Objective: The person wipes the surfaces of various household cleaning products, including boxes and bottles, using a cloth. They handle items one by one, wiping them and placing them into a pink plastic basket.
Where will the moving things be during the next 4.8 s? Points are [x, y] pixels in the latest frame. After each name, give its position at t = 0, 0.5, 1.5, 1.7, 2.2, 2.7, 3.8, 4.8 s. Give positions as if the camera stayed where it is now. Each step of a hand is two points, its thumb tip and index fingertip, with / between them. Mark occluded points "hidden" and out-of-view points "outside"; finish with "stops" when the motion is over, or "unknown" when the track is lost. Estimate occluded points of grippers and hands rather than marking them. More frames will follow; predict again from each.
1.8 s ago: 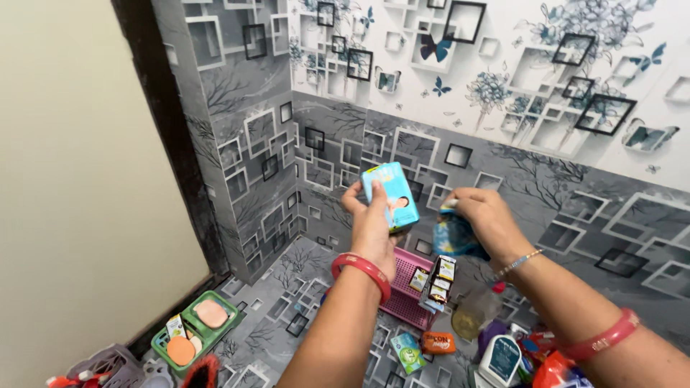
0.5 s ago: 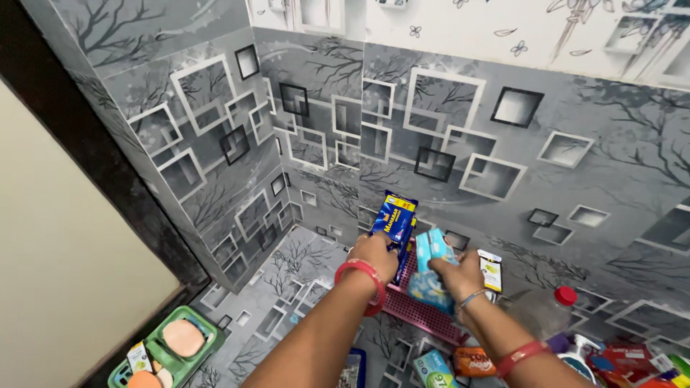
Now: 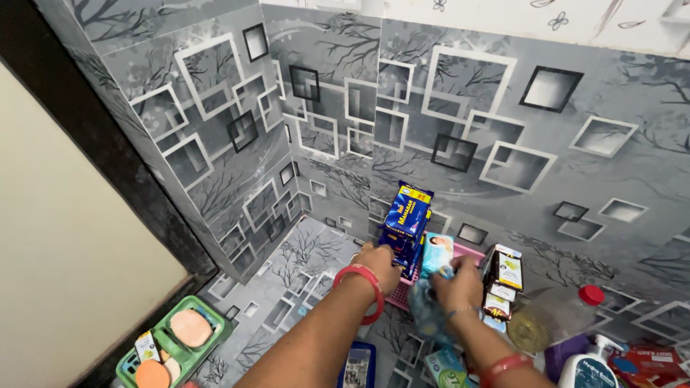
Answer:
light blue soap pack: [437, 254] [435, 253] [421, 269] stops
blue floral cloth: [428, 310] [425, 313] [421, 303] [417, 302] [407, 315] [414, 296] [495, 201] [449, 210]
orange soap bar pack: [493, 361] [493, 361] [493, 361] [493, 361] [471, 358] [450, 355] [391, 214] [374, 223]
left hand: [398, 270]/[388, 256] [396, 278]/[387, 267] [419, 293]/[422, 276] [409, 299]/[424, 281] [411, 299]/[410, 290] [409, 286]/[422, 275] [406, 197]/[417, 196] [339, 184]/[388, 203]
right hand: [435, 274]/[455, 265] [434, 274]/[447, 265] [436, 303]/[435, 308] [431, 364]/[437, 325] [473, 367]/[470, 355] [451, 376]/[463, 358] [490, 209]/[497, 176] [453, 215]/[450, 188]

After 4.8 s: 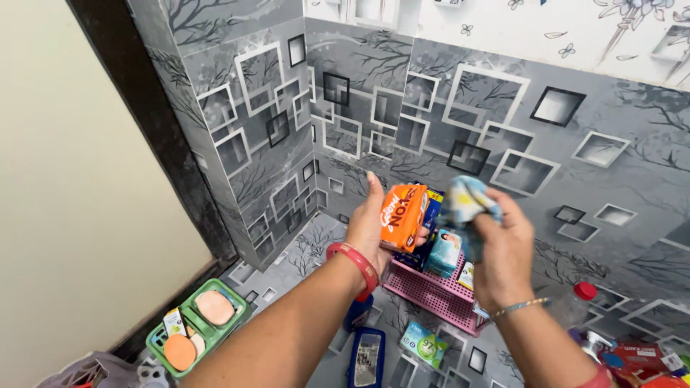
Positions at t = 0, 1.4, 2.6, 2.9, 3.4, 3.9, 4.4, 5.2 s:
blue floral cloth: [469, 208] [461, 294] [444, 295] [444, 300] [415, 347] [456, 323] [660, 175] outside
orange soap bar pack: [402, 217] [454, 261] [446, 242] [448, 234] stops
Vivel soap box: [424, 345] [424, 345] [424, 345] [424, 345] [409, 343] [437, 274] [555, 194] outside
left hand: [370, 181]/[412, 201] [433, 256]/[432, 240] [399, 236]/[404, 233] [405, 244]/[409, 248] [412, 264]/[414, 271] [427, 242]/[406, 237] [481, 153]/[548, 186] [619, 165]/[647, 184]
right hand: [472, 212]/[470, 189] [469, 279]/[469, 275] [443, 259]/[459, 260] [432, 272]/[453, 268] [417, 372]/[419, 331] [429, 293]/[452, 268] outside/[673, 117] [658, 222]/[658, 188]

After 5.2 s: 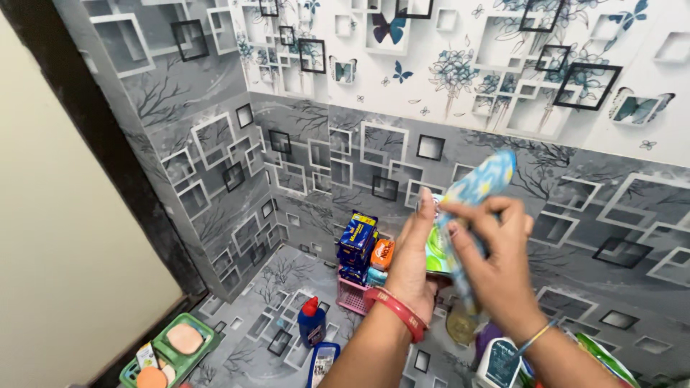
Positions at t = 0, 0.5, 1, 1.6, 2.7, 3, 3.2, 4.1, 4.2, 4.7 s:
blue floral cloth: [474, 199] [498, 229] [499, 240] [493, 272] [498, 236] [521, 221] [483, 237] [460, 223] [456, 247] [509, 263]
Vivel soap box: [439, 242] [461, 227] [477, 235] [469, 231] [446, 214] [448, 220] [454, 229] [451, 225] [437, 226] [436, 219]
left hand: [419, 201]/[452, 209] [422, 201]/[462, 202] [446, 199]/[458, 200] [439, 196]/[458, 206] [397, 189]/[411, 196] [408, 189]/[426, 194] [424, 190]/[429, 180] [427, 189]/[432, 185] [413, 184]/[419, 181] [391, 193]/[434, 179]
right hand: [456, 234]/[453, 212] [497, 206]/[495, 174] [513, 216]/[491, 203] [498, 222]/[478, 221] [477, 223]/[483, 212] [512, 204]/[514, 189] [484, 214]/[476, 182] [475, 247]/[450, 228] [485, 266]/[448, 252] [484, 223]/[468, 213]

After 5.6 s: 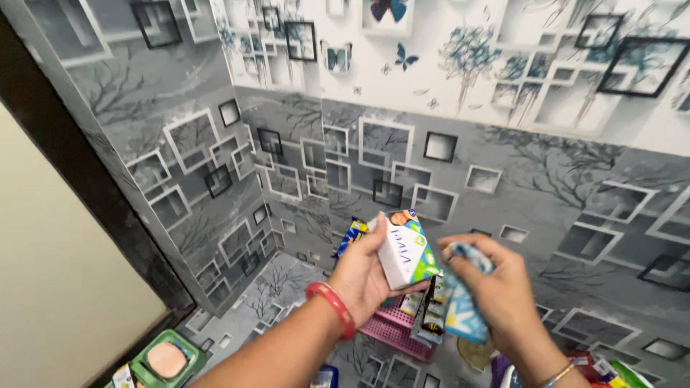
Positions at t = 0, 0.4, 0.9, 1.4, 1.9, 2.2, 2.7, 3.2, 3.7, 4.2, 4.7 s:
blue floral cloth: [465, 293] [433, 316] [430, 325] [405, 306] [401, 312] [404, 317] [430, 308] [345, 299] [311, 332] [342, 322] [422, 339]
Vivel soap box: [405, 249] [398, 270] [425, 281] [387, 268] [383, 261] stops
blue Harpic bottle with red cap: [304, 343] [304, 343] [304, 343] [304, 343] [304, 343] [304, 343] [304, 343] [303, 346] [302, 350] [336, 352] [421, 373]
left hand: [377, 214]/[411, 225] [374, 241]/[407, 252] [370, 312]/[362, 306] [370, 317]/[365, 292] [381, 309]/[376, 275] [369, 306]/[370, 286] [382, 290]/[379, 298] [350, 303]/[360, 297] [316, 351]/[306, 329] [336, 342]/[342, 323] [427, 357]/[429, 329]
right hand: [449, 255]/[443, 246] [413, 282]/[411, 282] [425, 289]/[435, 286] [405, 283]/[403, 277] [388, 293]/[393, 270] [394, 300]/[396, 275] [425, 286]/[442, 273] [380, 328]/[372, 309] [367, 334]/[361, 318] [392, 336]/[382, 327] [422, 375]/[418, 345]

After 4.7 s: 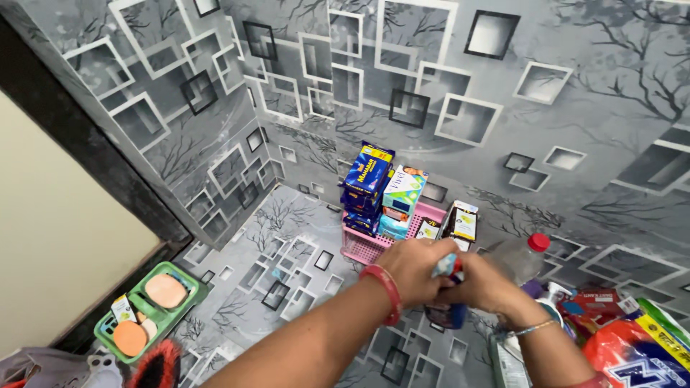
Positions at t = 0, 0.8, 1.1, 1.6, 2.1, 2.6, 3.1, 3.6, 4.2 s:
blue floral cloth: [444, 266] [455, 225] [457, 224] [523, 187] [656, 111] [645, 144] [563, 237] outside [540, 230]
blue Harpic bottle with red cap: [447, 302] [485, 301] [516, 285] [525, 209] [572, 174] [601, 182] [534, 119] [683, 179] [511, 109]
left hand: [449, 285]/[453, 256] [476, 234]/[461, 217] [453, 221]/[465, 190] [539, 160]/[536, 168] [563, 78]/[564, 114] [552, 89]/[621, 96] [495, 30]/[525, 50] outside/[665, 71] [434, 48]/[486, 56]
right hand: [438, 302]/[435, 273] [488, 299]/[498, 284] [531, 269]/[524, 257] [571, 133]/[543, 122] [660, 107]/[664, 61] [686, 103]/outside [590, 227]/[606, 135] outside [536, 208]/[512, 203]

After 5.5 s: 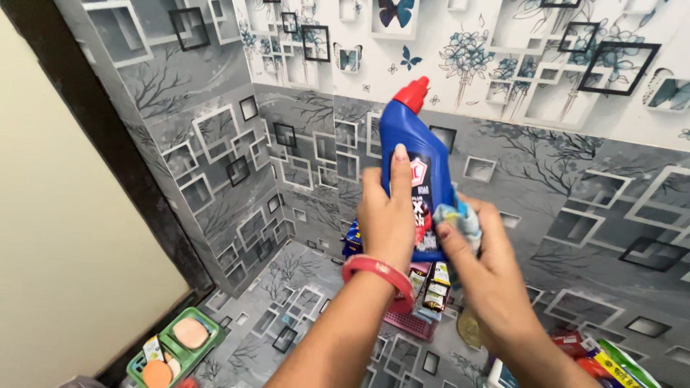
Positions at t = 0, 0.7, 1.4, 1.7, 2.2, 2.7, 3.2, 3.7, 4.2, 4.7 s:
blue floral cloth: [458, 226] [658, 192] outside outside [619, 219] [432, 254] [416, 248] [433, 269] [355, 308] [310, 304]
blue Harpic bottle with red cap: [416, 178] [592, 209] outside outside [521, 233] [390, 267] [378, 258] [395, 275] [335, 302] [303, 300]
left hand: [399, 153]/[400, 179] [642, 213]/[557, 196] outside outside [541, 261]/[504, 218] [399, 288]/[383, 256] [389, 276]/[370, 249] [390, 284]/[378, 253] [309, 297]/[305, 280] [268, 318]/[265, 303]
right hand: [449, 227]/[448, 205] [638, 131]/[608, 140] outside outside [573, 202]/[560, 164] [399, 255]/[400, 233] [390, 224]/[397, 227] [398, 267]/[393, 240] [342, 299]/[346, 280] [302, 293]/[305, 278]

